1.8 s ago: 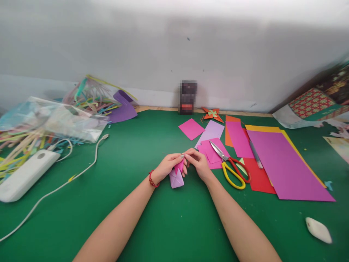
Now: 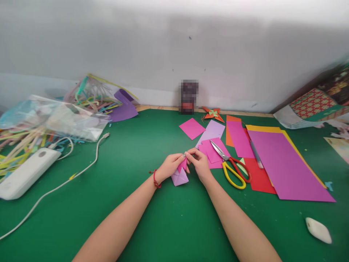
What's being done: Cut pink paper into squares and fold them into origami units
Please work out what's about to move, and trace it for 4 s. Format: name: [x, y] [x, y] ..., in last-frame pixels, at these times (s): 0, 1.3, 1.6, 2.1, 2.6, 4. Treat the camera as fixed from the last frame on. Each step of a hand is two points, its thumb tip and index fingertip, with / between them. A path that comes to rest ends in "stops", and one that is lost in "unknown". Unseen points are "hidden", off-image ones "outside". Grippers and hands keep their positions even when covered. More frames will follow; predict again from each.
pink and lilac folded origami piece: [181, 172] [183, 170] [183, 171] [183, 171] [186, 158] [185, 159]
left hand: [188, 155]/[187, 164] [186, 157]/[183, 165] [187, 158]/[181, 166] [188, 159]/[182, 167] [184, 153]/[185, 154] [185, 153]/[182, 160]
right hand: [185, 153]/[187, 157] [188, 150]/[190, 155] [188, 151]/[190, 157] [189, 150]/[192, 158] [196, 146]/[197, 150] [193, 151]/[190, 157]

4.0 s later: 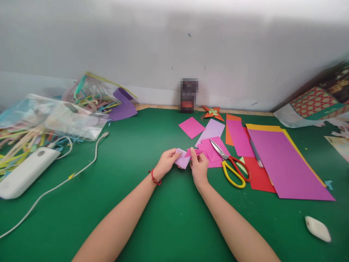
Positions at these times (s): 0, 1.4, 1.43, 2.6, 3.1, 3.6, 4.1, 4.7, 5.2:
right hand: [192, 150]/[190, 156] [194, 147]/[190, 154] [194, 147]/[191, 154] [189, 150]/[190, 165] [189, 149]/[190, 164] [188, 150]/[189, 154] [184, 156]/[184, 158] [185, 157]/[187, 159] [185, 156]/[188, 160]

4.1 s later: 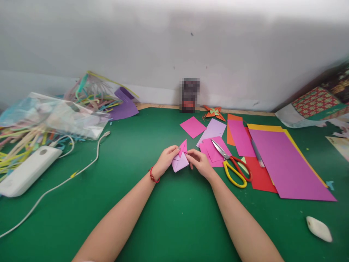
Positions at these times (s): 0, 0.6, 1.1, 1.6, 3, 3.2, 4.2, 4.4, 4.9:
pink and lilac folded origami piece: [181, 157] [183, 158] [183, 160] [182, 161] [185, 162] [185, 164] [185, 163] [183, 160] [183, 160]
left hand: [181, 150]/[179, 155] [185, 152]/[182, 155] [186, 155]/[179, 157] [188, 156]/[182, 158] [187, 156]/[182, 162] [187, 158]/[181, 164] [189, 160]/[185, 162] [187, 157]/[183, 160] [186, 157]/[183, 159]
right hand: [186, 156]/[186, 157] [186, 156]/[188, 159] [187, 155]/[190, 160] [185, 156]/[191, 163] [188, 150]/[193, 165] [186, 154]/[193, 166] [187, 154]/[191, 167] [188, 153]/[196, 171] [187, 152]/[196, 171]

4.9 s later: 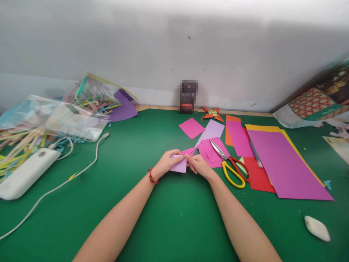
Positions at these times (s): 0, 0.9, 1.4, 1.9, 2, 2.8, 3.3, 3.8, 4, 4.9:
left hand: [185, 158]/[182, 160] [185, 157]/[181, 160] [187, 158]/[182, 161] [184, 155]/[179, 158] [184, 154]/[179, 158] [184, 155]/[179, 158] [188, 159]/[183, 162] [184, 153]/[184, 156] [183, 151]/[186, 150] [185, 157]/[182, 163]
right hand: [186, 153]/[195, 172] [184, 154]/[195, 173] [187, 151]/[194, 172] [185, 154]/[187, 164] [185, 155]/[188, 164] [185, 156]/[188, 165] [189, 149]/[193, 161] [189, 149]/[192, 154] [191, 147]/[191, 148] [188, 150]/[183, 154]

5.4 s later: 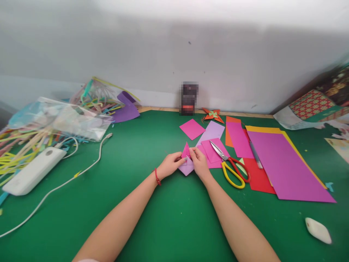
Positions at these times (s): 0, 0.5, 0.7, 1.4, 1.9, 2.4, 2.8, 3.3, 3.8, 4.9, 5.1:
pink and lilac folded origami piece: [187, 162] [182, 152] [183, 152] [184, 156] [186, 155] [185, 156] [185, 158] stops
left hand: [187, 159]/[181, 163] [182, 150]/[178, 155] [180, 148]/[181, 153] [185, 158]/[182, 148] [188, 155]/[185, 149] [188, 156]/[185, 153] [189, 158]/[185, 154] [189, 159]/[186, 156] stops
right hand: [189, 149]/[187, 154] [187, 151]/[185, 153] [187, 151]/[187, 153] [188, 150]/[191, 157] [191, 148]/[193, 156] [189, 153]/[190, 158] [189, 153]/[192, 160] stops

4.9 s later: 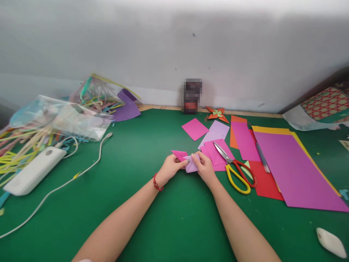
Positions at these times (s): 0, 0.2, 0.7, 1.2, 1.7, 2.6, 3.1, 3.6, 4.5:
pink and lilac folded origami piece: [188, 162] [187, 163] [186, 163] [187, 165] [187, 164] [186, 160] [186, 160] [177, 144] [166, 128]
scissors with yellow and red handles: [233, 167] [233, 167] [233, 167] [233, 167] [233, 167] [233, 167] [236, 165] [242, 163] [242, 163]
left hand: [192, 162]/[189, 159] [191, 162]/[188, 159] [189, 157]/[187, 161] [177, 151]/[185, 161] [175, 149]/[184, 151] [187, 158]/[187, 156] [188, 157]/[185, 158] [176, 145]/[172, 136] [189, 130]/[185, 125]
right hand: [192, 156]/[194, 163] [191, 156]/[194, 163] [190, 156]/[193, 163] [189, 158]/[192, 163] [190, 157]/[190, 161] [191, 154]/[188, 153] [227, 153]/[225, 146] [211, 153]/[209, 147] [201, 151]/[200, 145]

